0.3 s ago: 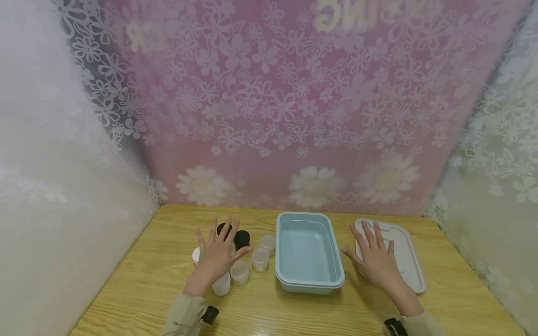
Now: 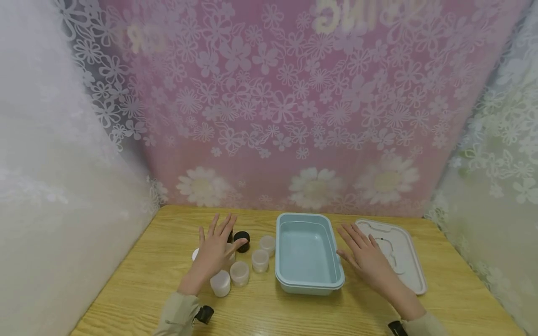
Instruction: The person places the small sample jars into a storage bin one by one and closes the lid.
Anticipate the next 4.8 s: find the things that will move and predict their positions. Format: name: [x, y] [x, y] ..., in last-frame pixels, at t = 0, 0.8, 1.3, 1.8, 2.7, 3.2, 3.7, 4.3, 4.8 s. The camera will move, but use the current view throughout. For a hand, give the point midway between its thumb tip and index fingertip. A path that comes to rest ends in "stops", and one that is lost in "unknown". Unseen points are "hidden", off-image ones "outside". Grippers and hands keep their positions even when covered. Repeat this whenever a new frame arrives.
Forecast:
small white jar: [196, 256] [196, 256] [202, 258] [200, 254] [234, 231] [270, 230] [304, 244] [319, 267] [322, 276]
left hand: [247, 227] [211, 231] [209, 249] [210, 249] [242, 229] [279, 229] [314, 243] [328, 268] [333, 274]
right hand: [343, 239] [336, 250] stops

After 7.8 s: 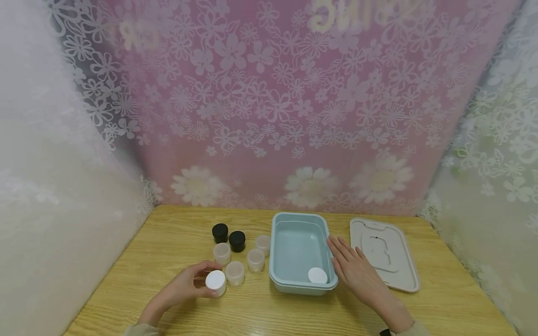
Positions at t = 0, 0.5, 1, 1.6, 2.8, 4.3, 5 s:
small white jar: [216, 283] [212, 269] [216, 250] [239, 236] [308, 245] [315, 258] [315, 259]
left hand: [226, 278] [222, 265] [225, 246] [248, 233] [318, 244] [321, 250] [300, 227]

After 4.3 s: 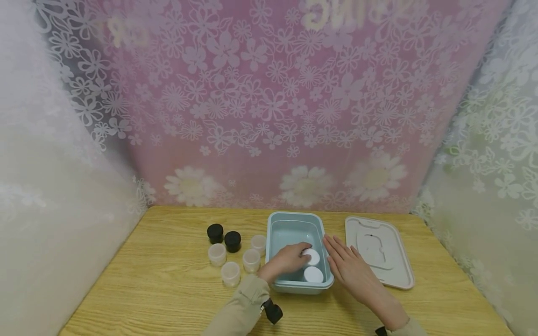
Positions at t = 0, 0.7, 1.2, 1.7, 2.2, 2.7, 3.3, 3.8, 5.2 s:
small translucent jar: [230, 273] [230, 273] [230, 273] [230, 273] [230, 274] [230, 273] [233, 256] [246, 243] [294, 238]
left hand: [316, 249] [295, 226] [262, 225] [241, 239] [239, 264] [239, 270] [243, 254] [256, 241] [303, 235]

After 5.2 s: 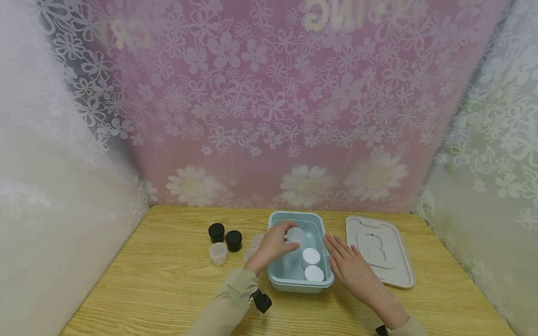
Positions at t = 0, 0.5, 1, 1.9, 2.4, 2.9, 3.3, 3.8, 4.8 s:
small translucent jar: [294, 237] [300, 240] [302, 242] [306, 240] stops
left hand: [304, 234] [305, 240] [306, 242] [307, 236] [309, 237] [305, 233] [295, 220] [261, 214] [224, 247]

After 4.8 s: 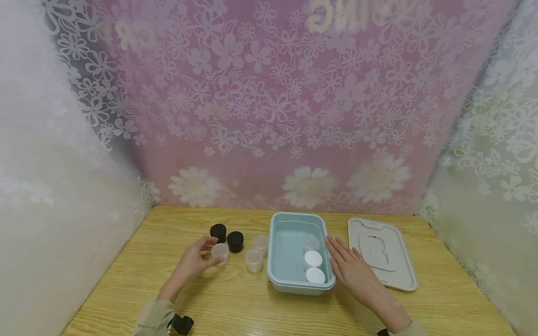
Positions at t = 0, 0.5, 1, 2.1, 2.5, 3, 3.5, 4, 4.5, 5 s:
small translucent jar: [220, 254] [221, 249] [230, 239] [280, 225] [290, 227] [295, 234] [296, 237] [295, 233] [294, 235] [302, 234]
left hand: [226, 248] [228, 248] [238, 236] [287, 223] [298, 227] [302, 233] [301, 235] [300, 231] [298, 234] [305, 232]

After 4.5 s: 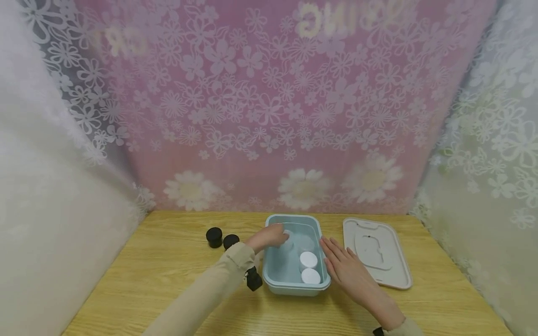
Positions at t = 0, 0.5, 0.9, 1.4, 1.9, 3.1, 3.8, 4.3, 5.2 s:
small translucent jar: [290, 235] [298, 234] [304, 232] stops
small translucent jar: [251, 262] [251, 262] [251, 262] [251, 262] [251, 262] [250, 261] [248, 247] [264, 236] [286, 268]
left hand: [293, 234] [300, 232] [305, 232] [302, 229] [287, 215] [257, 259] [257, 246] [272, 235] [293, 268]

